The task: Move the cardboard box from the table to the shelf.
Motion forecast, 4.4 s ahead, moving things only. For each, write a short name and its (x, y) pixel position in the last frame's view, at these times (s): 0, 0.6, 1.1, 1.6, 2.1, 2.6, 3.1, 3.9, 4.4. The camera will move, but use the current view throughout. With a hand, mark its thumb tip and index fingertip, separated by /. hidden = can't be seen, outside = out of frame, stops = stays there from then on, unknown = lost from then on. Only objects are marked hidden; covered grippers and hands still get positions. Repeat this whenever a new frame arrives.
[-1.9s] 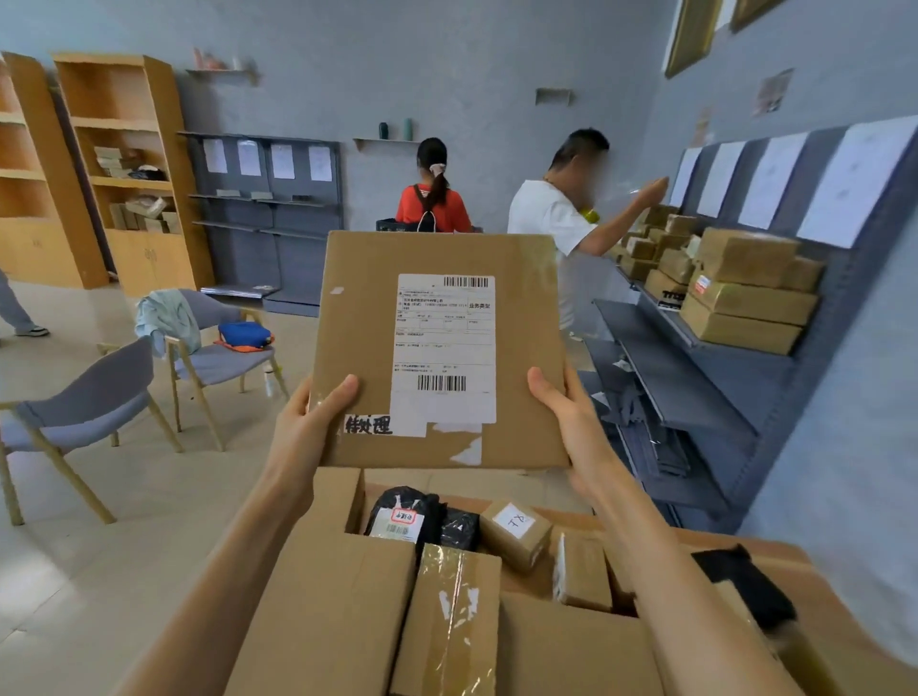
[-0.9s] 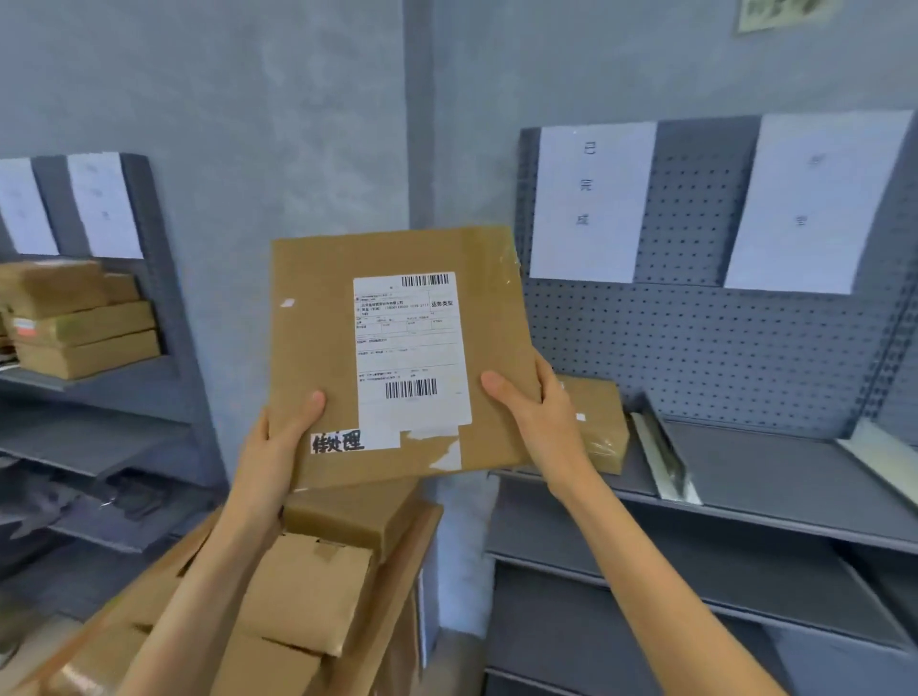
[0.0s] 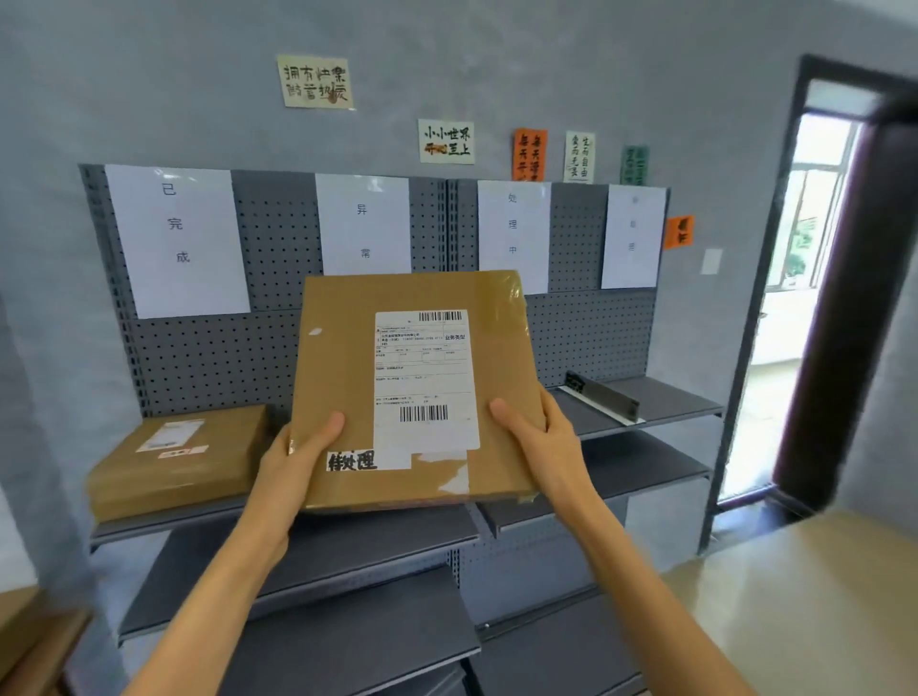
brown cardboard box with torn label and red seal sticker: (416, 390) (619, 361) (684, 349) (752, 346) (726, 354) (676, 351) (656, 358) (648, 371) (647, 371)
left hand: (341, 412)/(332, 406) (565, 364)/(539, 367) (631, 348)/(620, 354) (710, 347)/(693, 354) (692, 355)/(670, 364) (644, 353)/(624, 364) (628, 358)/(611, 371) (621, 368)/(598, 374) (619, 369)/(595, 375)
right hand: (491, 399)/(521, 379) (683, 373)/(705, 366) (736, 355)/(757, 355) (797, 348)/(804, 351) (755, 353)/(748, 363) (696, 345)/(691, 356) (667, 353)/(663, 365) (656, 366)/(655, 379) (656, 367)/(655, 379)

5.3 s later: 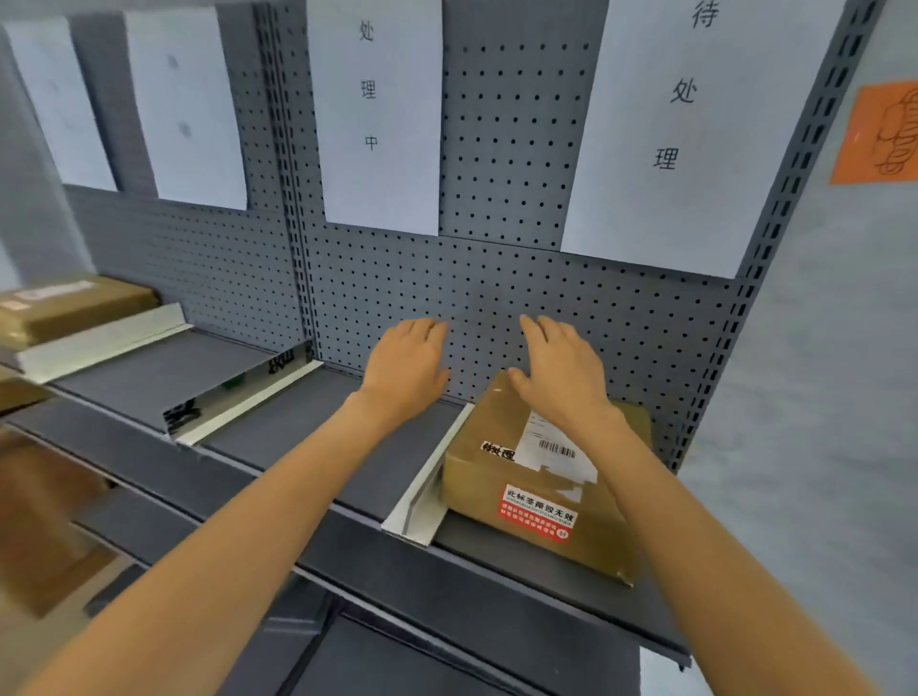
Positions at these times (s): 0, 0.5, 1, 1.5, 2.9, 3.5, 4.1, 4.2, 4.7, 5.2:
left hand: (448, 361)/(443, 315) (182, 367)/(165, 308) outside outside outside outside outside outside outside outside
right hand: (511, 361)/(527, 309) (278, 348)/(283, 285) outside outside outside outside outside outside outside outside

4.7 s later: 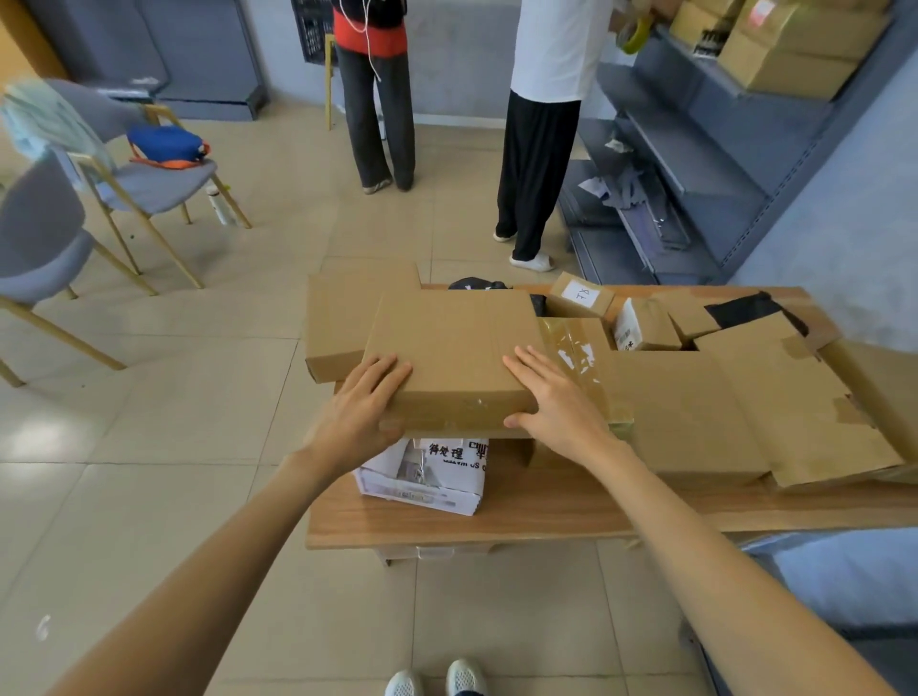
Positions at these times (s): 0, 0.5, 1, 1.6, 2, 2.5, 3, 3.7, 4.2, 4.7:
brown cardboard box with red-bordered sticker: (453, 359) (447, 311) (431, 244) (460, 260) (437, 210) (463, 129) (662, 143) hidden hidden hidden
left hand: (396, 440)/(400, 371) (401, 349)/(407, 262) (386, 251)/(363, 146) (397, 242)/(360, 142) (374, 196)/(330, 144) (352, 135)/(353, 148) (549, 146)/(538, 134) unknown
right hand: (504, 417)/(507, 349) (496, 318)/(505, 253) (503, 271)/(537, 187) (507, 210)/(523, 146) (510, 177)/(585, 84) (562, 165)/(622, 113) (774, 219)/(865, 173) unknown

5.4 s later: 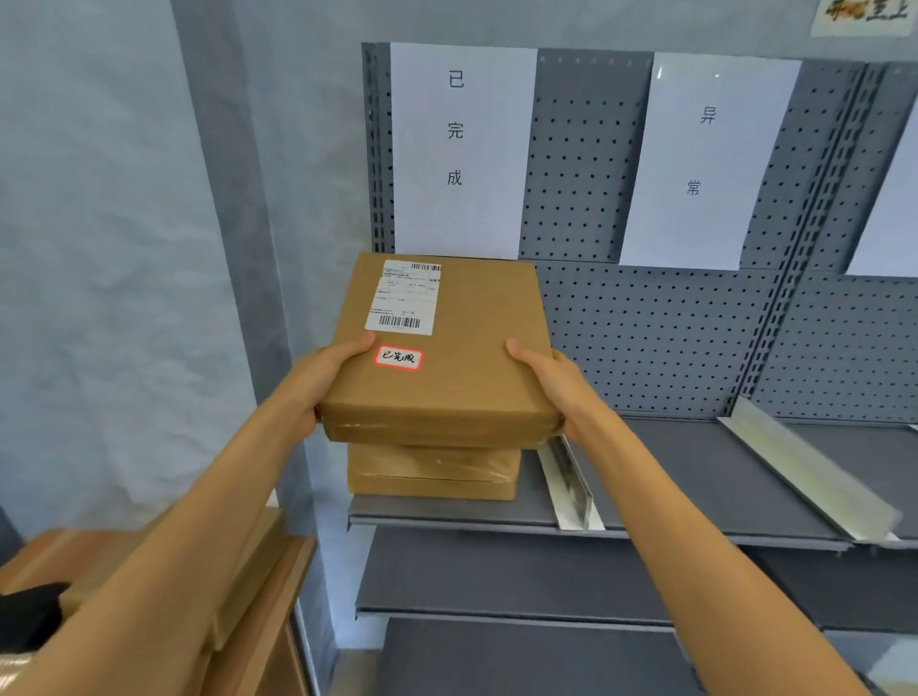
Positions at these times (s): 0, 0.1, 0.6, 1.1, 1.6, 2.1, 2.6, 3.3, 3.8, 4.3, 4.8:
brown cardboard box with red-bordered sticker: (442, 349) (438, 356) (436, 377) (435, 381) (434, 380) (438, 395) stops
left hand: (379, 332)/(369, 345) (380, 339)/(374, 352) (388, 358)/(377, 371) (389, 359)/(378, 378) (381, 347)/(367, 362) (379, 327)/(359, 283) (248, 428)/(222, 360) outside unknown
right hand: (505, 344)/(523, 354) (501, 347)/(517, 362) (488, 358)/(506, 384) (488, 361)/(505, 384) (490, 345)/(528, 357) (457, 341)/(473, 288) (360, 396)/(361, 330) outside unknown

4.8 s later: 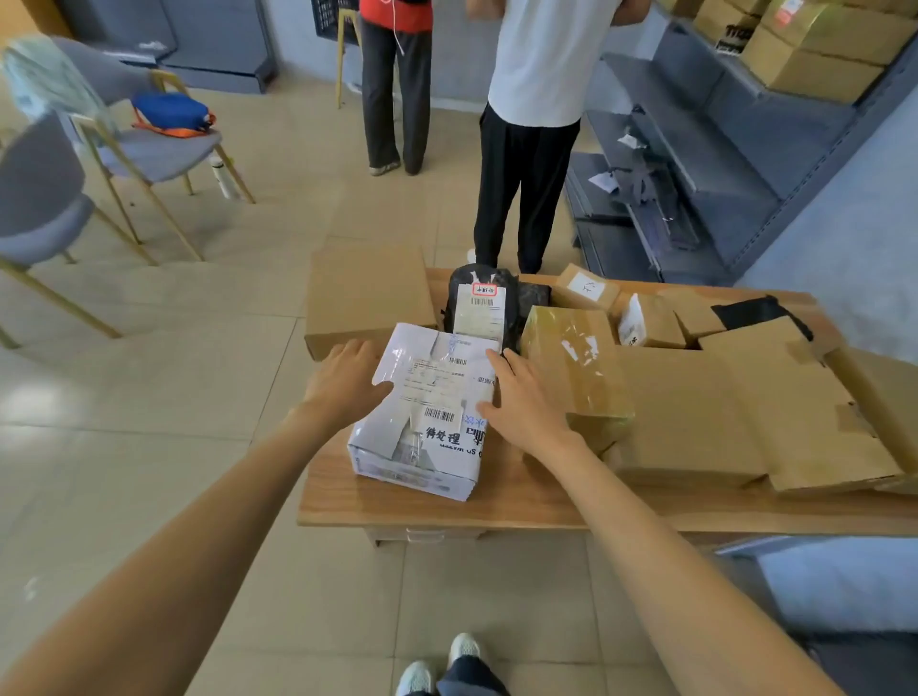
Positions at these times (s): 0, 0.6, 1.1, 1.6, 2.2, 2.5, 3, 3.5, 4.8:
white printed cardboard box: (427, 409) (428, 403) (427, 405) (431, 316) (539, 80) (799, 25) hidden hidden hidden
left hand: (388, 381)/(379, 343) (392, 387)/(377, 399) (394, 406)/(386, 421) (381, 330)/(385, 339) (459, 131)/(448, 125) (660, 84)/(640, 72) outside unknown
right hand: (478, 397)/(493, 345) (464, 414)/(498, 421) (449, 425)/(455, 426) (469, 345)/(476, 344) (594, 163)/(602, 153) (849, 143)/(858, 134) unknown

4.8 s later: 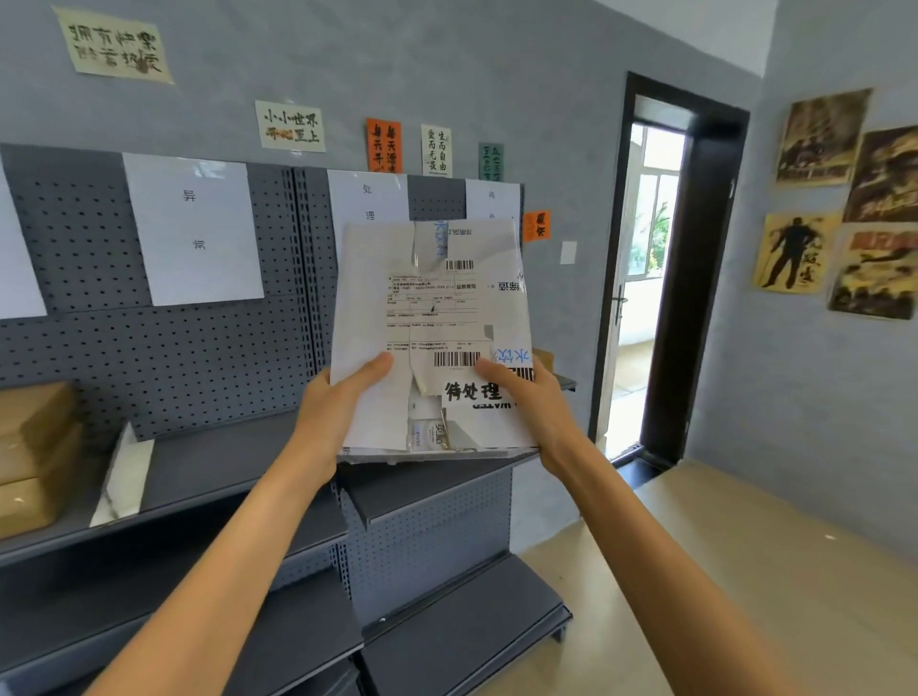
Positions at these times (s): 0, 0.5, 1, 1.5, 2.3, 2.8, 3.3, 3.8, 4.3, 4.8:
white printed cardboard box: (433, 339) (566, 302) (575, 295) (543, 283) (508, 310) (498, 327) (499, 337) (500, 338) (500, 338) hidden
left hand: (391, 357)/(377, 354) (552, 309)/(527, 313) (564, 300)/(545, 306) (534, 277)/(528, 288) (503, 298)/(493, 312) (487, 315)/(480, 330) (488, 322)/(482, 341) (483, 304)/(460, 313) (443, 288)/(421, 267) (297, 369)/(260, 334)
right hand: (475, 363)/(484, 350) (610, 310)/(610, 305) (609, 300)/(611, 297) (568, 279)/(566, 283) (527, 294)/(523, 307) (514, 309)/(518, 317) (515, 316)/(520, 326) (506, 301)/(507, 294) (463, 283)/(457, 258) (331, 341)/(309, 299)

